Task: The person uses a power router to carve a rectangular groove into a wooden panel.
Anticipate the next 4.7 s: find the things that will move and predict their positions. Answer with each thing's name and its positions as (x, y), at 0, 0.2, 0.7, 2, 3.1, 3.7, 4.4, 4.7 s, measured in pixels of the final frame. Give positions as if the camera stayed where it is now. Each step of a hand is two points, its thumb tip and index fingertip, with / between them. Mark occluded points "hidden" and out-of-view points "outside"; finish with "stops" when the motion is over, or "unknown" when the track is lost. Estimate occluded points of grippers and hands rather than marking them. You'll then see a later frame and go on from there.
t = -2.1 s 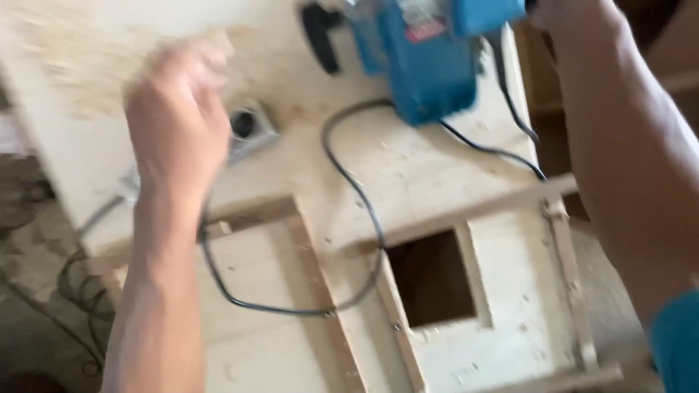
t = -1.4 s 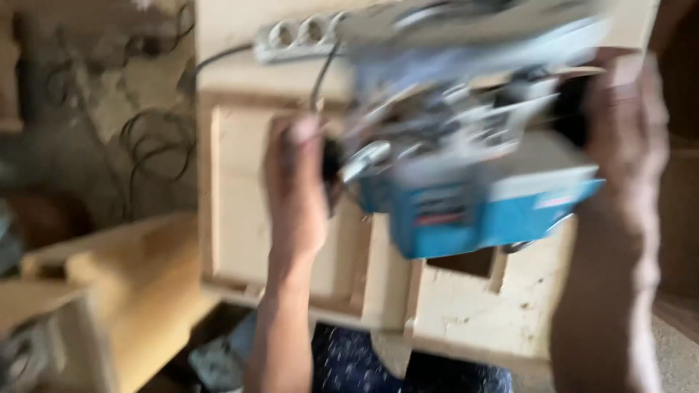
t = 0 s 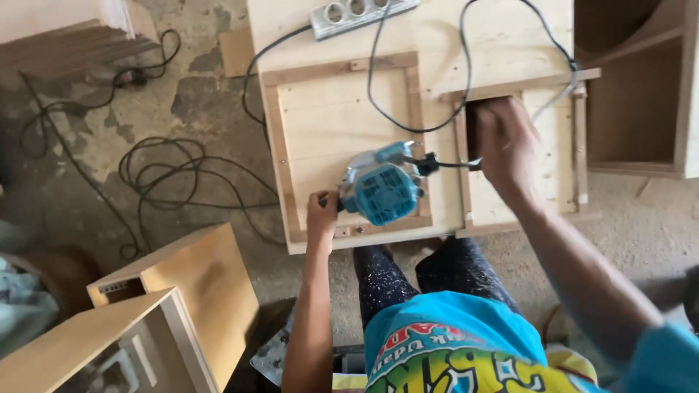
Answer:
blue power router: (380, 189) (383, 183) (399, 185) (367, 195) (347, 208) (343, 200) (337, 179) (335, 173)
left hand: (332, 195)/(337, 199) (342, 194)/(336, 196) (351, 179)/(347, 185) (333, 232)/(314, 222) (338, 251)/(320, 248) (294, 198)/(292, 199) (278, 189)/(288, 196) (265, 166)/(274, 173)
right hand: (471, 144)/(478, 155) (486, 164)/(483, 164) (457, 179)/(457, 176) (393, 145)/(391, 144) (343, 144)/(345, 155) (380, 169)/(379, 181) (373, 123)/(370, 142) (382, 132)/(381, 147)

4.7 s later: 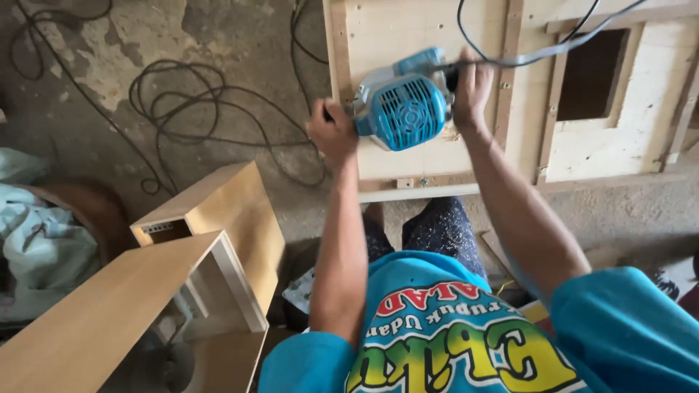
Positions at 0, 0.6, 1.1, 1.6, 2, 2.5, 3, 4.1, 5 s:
blue power router: (403, 109) (404, 91) (380, 34) (371, 29) (373, 7) (375, 5) outside outside (504, 81)
left hand: (325, 99)/(333, 107) (336, 68)/(342, 78) (319, 74)/(332, 81) outside/(302, 9) (290, 9)/(299, 22) outside (388, 46)/(394, 48) (459, 48)/(461, 47) (487, 149)/(481, 143)
right hand: (463, 58)/(454, 78) (473, 34)/(460, 58) outside outside/(436, 2) outside outside outside outside outside/(485, 0)

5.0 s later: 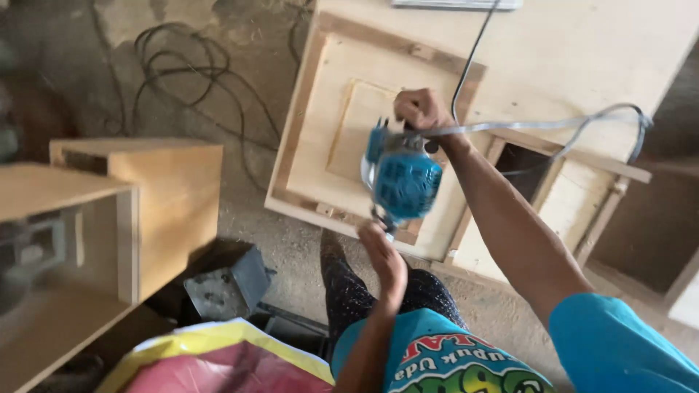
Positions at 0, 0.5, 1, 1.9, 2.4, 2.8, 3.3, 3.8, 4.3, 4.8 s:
blue power router: (403, 178) (398, 194) (360, 185) (301, 171) (285, 161) (314, 82) (314, 70) (394, 94) (367, 181) (362, 174)
left hand: (373, 227)/(375, 221) (401, 250)/(398, 241) (311, 149)/(310, 156) (252, 189)/(243, 174) (229, 125)/(235, 137) (252, 34)/(254, 46) (263, 25)/(264, 40) (345, 52)/(339, 64) (321, 139)/(314, 142) (313, 127)/(306, 136)
right hand: (406, 100)/(408, 112) (356, 146)/(362, 148) (419, 189)/(411, 194) (348, 129)/(347, 138) (349, 135)/(338, 142) (391, 76)/(375, 87) (385, 66)/(377, 77) (455, 97)/(451, 96) (429, 184)/(421, 189) (424, 176)/(413, 188)

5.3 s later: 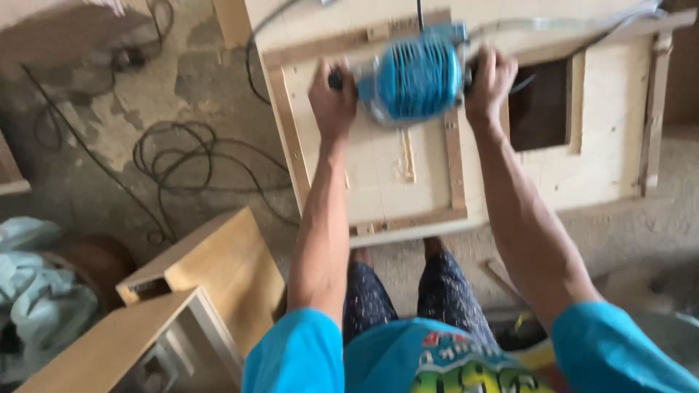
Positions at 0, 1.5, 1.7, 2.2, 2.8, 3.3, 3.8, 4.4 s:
blue power router: (414, 79) (421, 145) (427, 199) (413, 123) (422, 174) (425, 174) (407, 93) (417, 204)
left hand: (347, 70)/(343, 86) (360, 125)/(357, 131) (370, 169)/(365, 170) (351, 101)/(347, 109) (359, 155)/(355, 161) (362, 158)/(357, 162) (344, 81)/(338, 92) (362, 181)/(359, 185)
right hand: (489, 52)/(476, 75) (482, 120)/(479, 128) (483, 165)/(484, 166) (479, 98)/(474, 103) (481, 148)/(479, 156) (484, 153)/(474, 162) (477, 72)/(469, 83) (480, 172)/(472, 182)

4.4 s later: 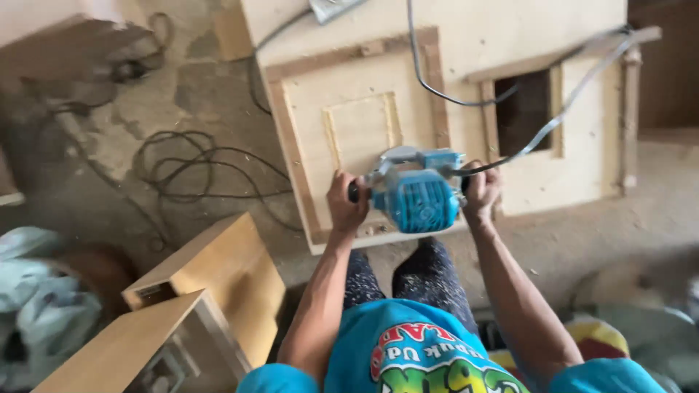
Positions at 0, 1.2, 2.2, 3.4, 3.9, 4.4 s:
blue power router: (417, 195) (337, 98) (371, 106) (388, 103) (379, 97) (333, 103)
left hand: (363, 173)/(359, 177) (271, 74)/(269, 82) (308, 87)/(304, 93) (326, 90)/(321, 98) (321, 80)/(315, 89) (283, 82)/(275, 90)
right hand: (478, 163)/(470, 173) (396, 61)/(393, 83) (432, 72)/(433, 77) (451, 79)/(448, 70) (434, 88)/(440, 89) (399, 77)/(399, 97)

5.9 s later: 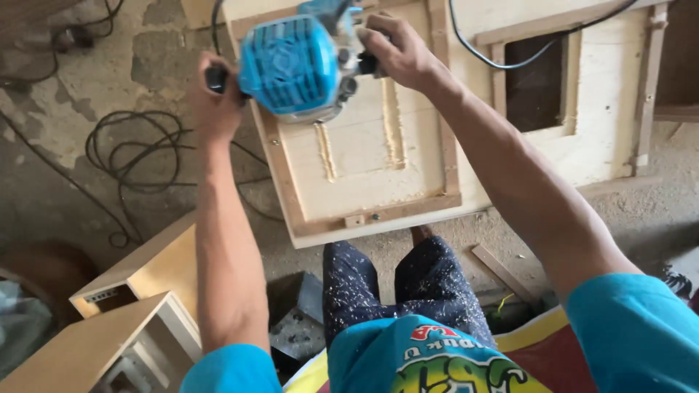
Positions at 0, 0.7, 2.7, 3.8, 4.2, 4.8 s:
blue power router: (295, 66) (456, 42) (360, 76) (384, 184) (364, 148) (378, 133)
left hand: (238, 67)/(234, 69) (369, 38)/(357, 41) (287, 58)/(277, 51) (325, 177)/(318, 181) (291, 124)/(289, 135) (297, 122)/(295, 133)
right hand: (373, 23)/(379, 39) (509, 13)/(504, 2) (434, 45)/(435, 55) (448, 146)/(440, 156) (436, 116)/(440, 115) (434, 112)/(441, 101)

